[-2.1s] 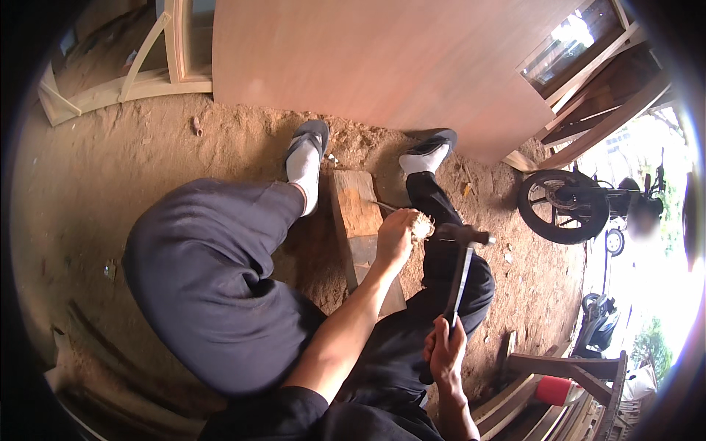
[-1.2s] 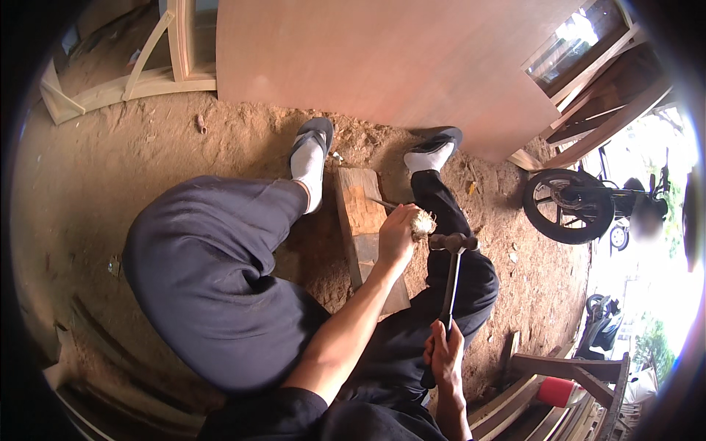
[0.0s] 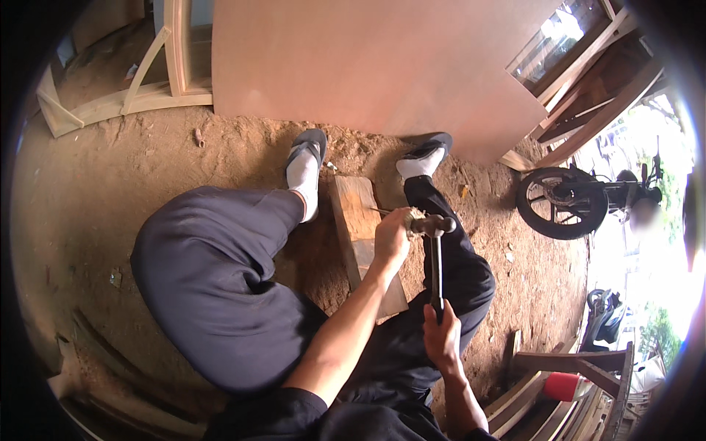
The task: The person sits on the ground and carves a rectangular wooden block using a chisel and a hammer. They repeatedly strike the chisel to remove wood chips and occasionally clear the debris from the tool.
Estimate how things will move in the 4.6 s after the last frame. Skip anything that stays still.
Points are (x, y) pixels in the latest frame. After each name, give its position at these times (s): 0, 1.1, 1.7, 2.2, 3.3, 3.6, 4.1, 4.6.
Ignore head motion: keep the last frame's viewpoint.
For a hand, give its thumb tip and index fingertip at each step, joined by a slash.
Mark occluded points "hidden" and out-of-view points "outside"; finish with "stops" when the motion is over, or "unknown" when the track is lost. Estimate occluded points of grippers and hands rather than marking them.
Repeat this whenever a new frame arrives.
ball-peen hammer with black grip: (436, 265) (465, 269) (503, 266) (477, 275) (433, 278) (423, 275) (405, 276) (404, 281)
chisel with frayed wooden handle: (395, 216) (398, 217) (394, 213) (393, 215) (367, 241) (321, 283) (346, 413) (662, 338)
left hand: (408, 224)/(411, 214) (409, 229)/(414, 216) (406, 224)/(412, 211) (405, 226)/(410, 213) (392, 247)/(381, 237) (341, 265)/(333, 257) outside/(334, 403) unknown
right hand: (432, 306)/(433, 307) (452, 311)/(447, 316) (465, 307)/(457, 311) (460, 314)/(455, 323) (417, 316)/(418, 323) (408, 319)/(410, 313) (396, 318)/(406, 301) (397, 321)/(405, 305)

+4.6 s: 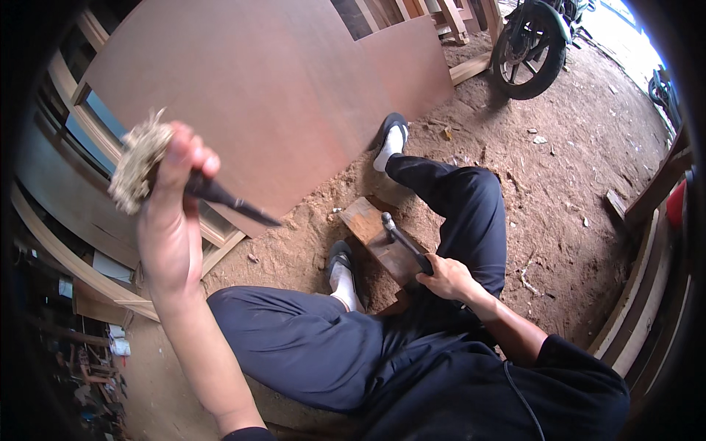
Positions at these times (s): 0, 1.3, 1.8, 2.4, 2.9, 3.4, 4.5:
ball-peen hammer with black grip: (406, 244) (411, 240) (422, 241) (432, 237) (432, 235) (412, 254) (415, 270)
chisel with frayed wooden handle: (199, 185) (271, 156) (323, 219) (367, 238) (356, 235) stops
left hand: (175, 143)/(189, 132) (282, 145)/(281, 140) (337, 215)/(331, 207) (379, 247)/(381, 238) (374, 232)/(362, 235) (363, 235)/(355, 236) (365, 230)/(359, 232)
right hand: (420, 277)/(430, 259) (429, 275)/(437, 256) (433, 272)/(440, 256) (437, 271)/(447, 253) (437, 268)/(447, 253) (407, 283)/(414, 268) (400, 274)/(408, 271)

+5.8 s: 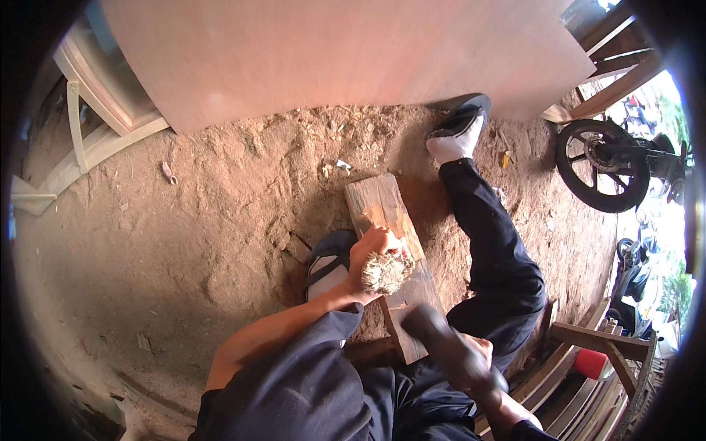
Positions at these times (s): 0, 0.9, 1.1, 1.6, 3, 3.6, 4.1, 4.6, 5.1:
ball-peen hammer with black grip: (461, 358) (507, 347) (462, 314) (451, 322) (447, 312) (431, 305) (470, 304) (471, 306) (449, 304)
chisel with frayed wooden handle: (382, 256) (380, 254) (374, 250) (383, 249) (371, 242) (368, 238) (381, 256) (385, 258) (384, 246)
left hand: (407, 259)/(395, 252) (409, 262)/(395, 250) (405, 254)/(391, 246) (404, 251)/(393, 248) (400, 255)/(384, 252) (394, 243)/(382, 234) (403, 260)/(393, 257) (412, 264)/(401, 261) (411, 253)/(401, 245)
right hand: (439, 355)/(446, 350) (457, 347)/(464, 355) (453, 341)/(465, 352) (443, 343)/(454, 341) (448, 344)/(454, 345) (441, 333)/(453, 343) (453, 338)/(460, 347) (456, 343)/(464, 351) (455, 333)/(462, 339)

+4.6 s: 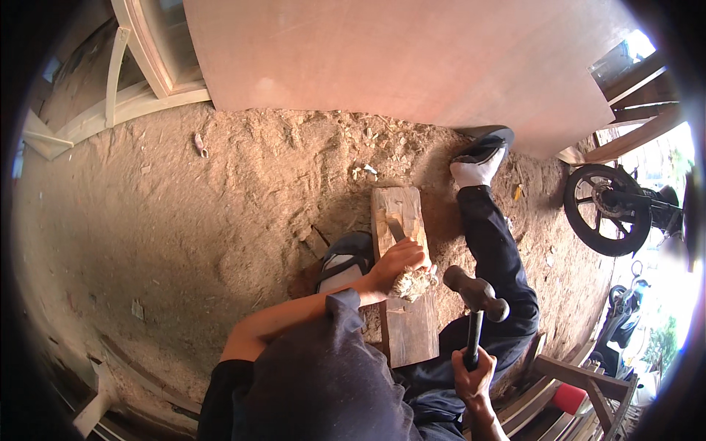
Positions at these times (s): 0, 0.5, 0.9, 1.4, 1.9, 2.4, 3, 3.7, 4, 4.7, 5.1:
ball-peen hammer with black grip: (475, 320) (455, 316) (466, 314) (482, 295) (513, 321) (488, 329) (528, 359) (497, 341) (465, 320) (452, 324) (457, 304)
chisel with frayed wooden handle: (407, 262) (408, 251) (408, 244) (415, 229) (411, 246) (414, 246) (411, 247) (407, 250) (405, 247) (406, 243) (405, 234)
left hand: (431, 272)/(421, 267) (431, 262)/(424, 252) (429, 246)/(421, 244) (432, 242)/(427, 228) (430, 245)/(420, 242) (435, 248)/(426, 241) (435, 253)/(426, 244) (430, 254)/(420, 248) (430, 253)/(421, 246) (430, 255)/(423, 250) (426, 241)/(419, 240)

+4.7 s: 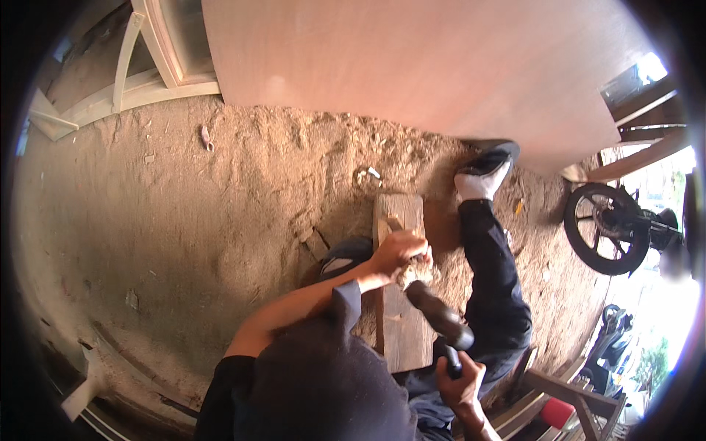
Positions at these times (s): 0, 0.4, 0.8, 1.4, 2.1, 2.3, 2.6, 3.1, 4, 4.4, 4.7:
ball-peen hammer with black grip: (447, 336) (453, 317) (478, 340) (477, 336) (501, 358) (462, 353) (493, 400) (456, 342) (443, 349) (440, 331) (436, 340)
chisel with frayed wooden handle: (407, 254) (406, 244) (410, 270) (425, 292) (426, 291) (427, 286) (429, 286) (423, 284) (405, 266) (401, 265) (410, 265)
left hand: (429, 266)/(423, 262) (427, 253)/(420, 251) (432, 275)/(424, 273) (442, 298)/(437, 297) (443, 294)/(438, 294) (446, 289)/(437, 289) (447, 287)/(440, 288) (445, 285)/(436, 284) (427, 264)/(416, 267) (424, 256)/(414, 261) (431, 260)/(419, 264)
right hand: (446, 359)/(452, 365) (445, 358)/(452, 368) (455, 364)/(458, 371) (448, 368)/(451, 378) (461, 375)/(465, 382) (454, 376)/(459, 383) (451, 379)/(453, 388) (451, 372)/(457, 383) (443, 376)/(447, 377) (443, 372)/(450, 370) (440, 369)/(447, 370)

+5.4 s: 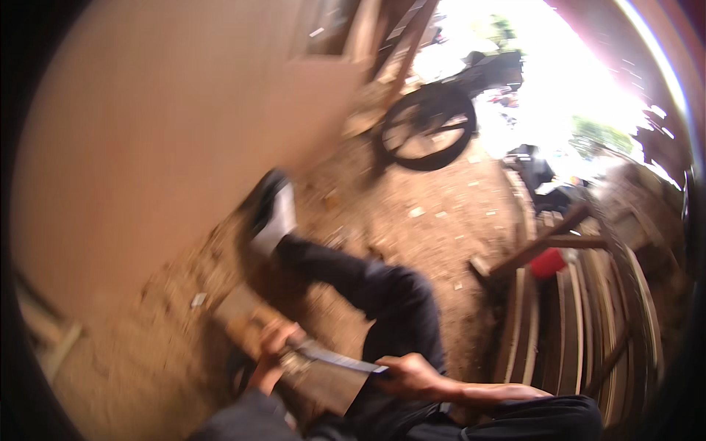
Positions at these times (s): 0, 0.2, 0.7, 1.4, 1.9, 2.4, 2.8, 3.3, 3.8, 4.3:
ball-peen hammer with black grip: (344, 362) (392, 343) (368, 345) (357, 366) (386, 362) (371, 350) (342, 362) (334, 359) (336, 358) (344, 355)
chisel with frayed wooden handle: (282, 347) (287, 347) (282, 345) (275, 340) (277, 338) (275, 357) (197, 406) outside hidden outside
left hand: (295, 329)/(291, 332) (302, 336)/(297, 342) (299, 337)/(289, 340) (295, 332)/(285, 335) (286, 325)/(280, 335) (288, 346)/(282, 353) (202, 381)/(200, 385) (162, 439)/(167, 437) unknown
right hand: (378, 380)/(377, 368) (399, 373)/(408, 376) (384, 377)/(396, 378) (378, 385)/(383, 380) (377, 384)/(395, 386) (385, 385)/(394, 386) (373, 390)/(376, 386) (367, 390)/(367, 381) (368, 388)/(358, 376) (365, 386)/(357, 380)

